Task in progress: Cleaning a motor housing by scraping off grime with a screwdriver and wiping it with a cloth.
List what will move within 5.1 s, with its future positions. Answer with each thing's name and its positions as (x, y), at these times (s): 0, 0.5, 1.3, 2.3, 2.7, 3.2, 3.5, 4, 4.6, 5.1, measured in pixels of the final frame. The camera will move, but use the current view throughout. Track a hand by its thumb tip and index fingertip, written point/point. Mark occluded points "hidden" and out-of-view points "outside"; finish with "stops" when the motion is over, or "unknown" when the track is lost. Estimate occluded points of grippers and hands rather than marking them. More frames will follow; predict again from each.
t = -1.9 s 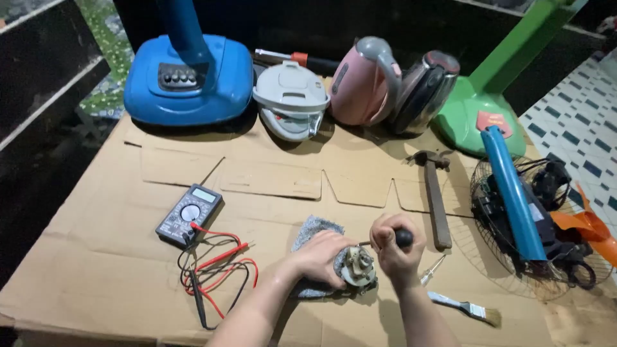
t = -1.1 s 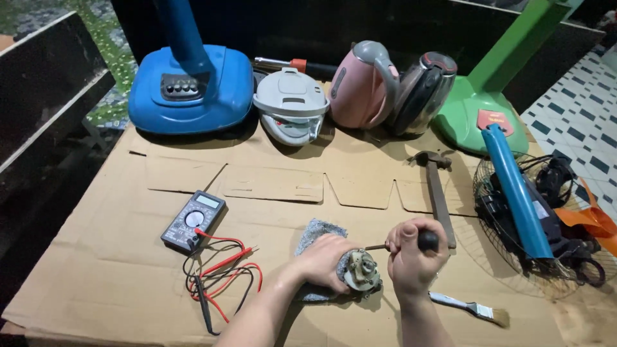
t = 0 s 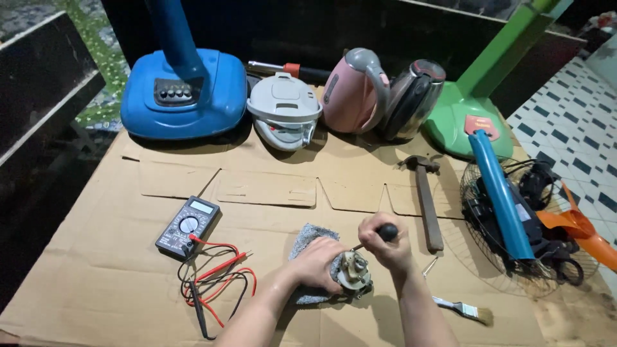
black-handled screwdriver: (373, 239) (378, 234) (377, 225) (391, 239) (397, 234) (378, 218) (394, 238) (394, 260) (389, 250) (403, 256)
right hand: (362, 233)/(367, 239) (376, 210)/(384, 206) (370, 212)/(375, 207) (401, 219)/(397, 228) (415, 204)/(409, 228) (379, 192)/(386, 203) (404, 221)/(412, 213) (414, 269)/(406, 269) (397, 257)/(403, 260) (437, 243)/(420, 252)

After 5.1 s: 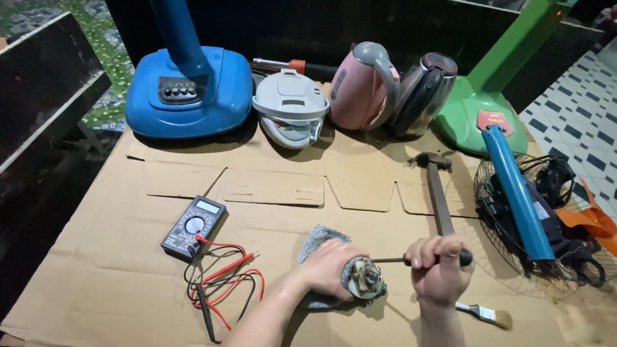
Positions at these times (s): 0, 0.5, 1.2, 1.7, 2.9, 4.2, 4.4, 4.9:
black-handled screwdriver: (418, 259) (403, 261) (390, 251) (387, 239) (398, 229) (370, 232) (358, 233) (390, 233)
right hand: (456, 246)/(437, 254) (424, 247)/(417, 261) (392, 233)/(391, 245) (386, 243)/(394, 246) (400, 218)/(400, 216) (353, 214)/(358, 224) (335, 228)/(348, 232) (384, 221)/(391, 229)

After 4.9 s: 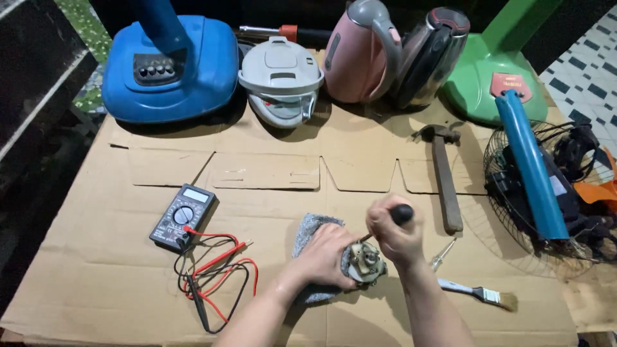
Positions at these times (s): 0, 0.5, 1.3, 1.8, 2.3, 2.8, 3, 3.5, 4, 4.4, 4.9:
black-handled screwdriver: (384, 226) (398, 228) (388, 262) (391, 257) (383, 242) (392, 239) (395, 244) (394, 247) (396, 241) (386, 224) (404, 248)
right hand: (376, 213)/(385, 220) (404, 217)/(405, 217) (410, 250)/(405, 260) (406, 242)/(403, 252) (386, 214)/(386, 232) (394, 228)/(401, 234) (399, 220)/(401, 235) (397, 245)/(401, 252) (397, 235)/(401, 247) (370, 221)/(385, 232) (421, 221)/(420, 238)

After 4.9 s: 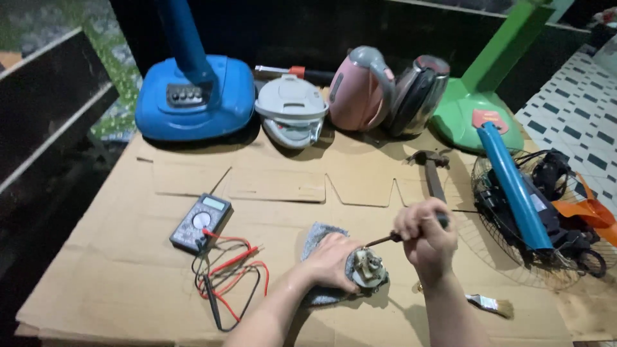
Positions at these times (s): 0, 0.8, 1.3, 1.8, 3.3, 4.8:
black-handled screwdriver: (405, 233) (395, 257) (389, 248) (405, 259) (395, 265) (377, 257)
left hand: (356, 293)/(365, 251) (356, 291)/(366, 246) (355, 296)/(369, 255) (359, 289)/(363, 241) (353, 285)/(363, 238) (363, 281)/(360, 238)
right hand: (418, 209)/(418, 225) (394, 264)/(400, 269) (396, 234)/(400, 244) (434, 252)/(421, 261) (381, 269)/(395, 278) (363, 260)/(364, 262)

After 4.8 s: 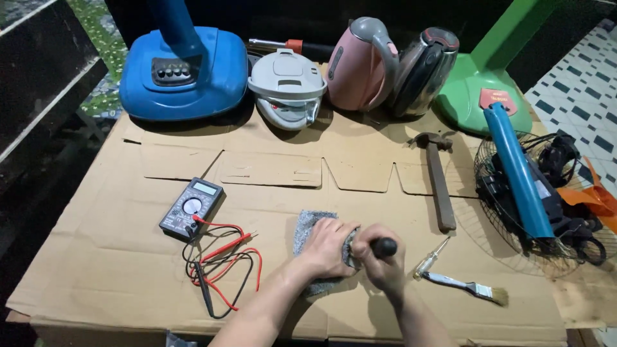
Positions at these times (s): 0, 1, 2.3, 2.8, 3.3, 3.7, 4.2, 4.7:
black-handled screwdriver: (374, 248) (380, 258) (393, 267) (387, 267) (404, 271) (401, 276) stops
left hand: (358, 268)/(357, 224) (352, 271)/(360, 224) (353, 270)/(359, 222) (354, 263)/(360, 224) (354, 269)/(360, 222) (353, 271)/(360, 222) (353, 279)/(360, 223) (347, 279)/(361, 224)
right hand: (358, 251)/(360, 252) (369, 280)/(373, 275) (383, 266)/(384, 272) (371, 255)/(371, 263) (403, 263)/(397, 272) (401, 266)/(396, 275) stops

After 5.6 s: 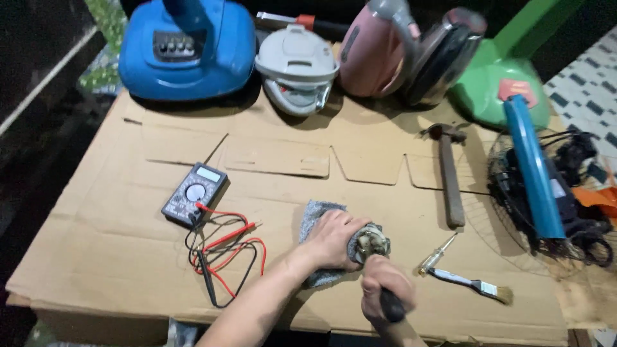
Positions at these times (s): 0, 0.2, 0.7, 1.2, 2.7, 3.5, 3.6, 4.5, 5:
black-handled screwdriver: (384, 287) (389, 266) (454, 290) (451, 274) (441, 291) (418, 245) (418, 244) (420, 235) (422, 236)
left hand: (359, 266)/(369, 221) (358, 270)/(369, 222) (331, 247)/(358, 218) (328, 222)/(333, 219) (362, 274)/(357, 223) (354, 278)/(356, 227) stops
right hand: (368, 281)/(369, 285) (370, 272)/(374, 275) (457, 264)/(455, 276) (474, 275)/(456, 271) (446, 290)/(442, 289) (415, 255)/(416, 238) (414, 254)/(416, 238) (434, 232)/(427, 207) (426, 230)/(416, 210)

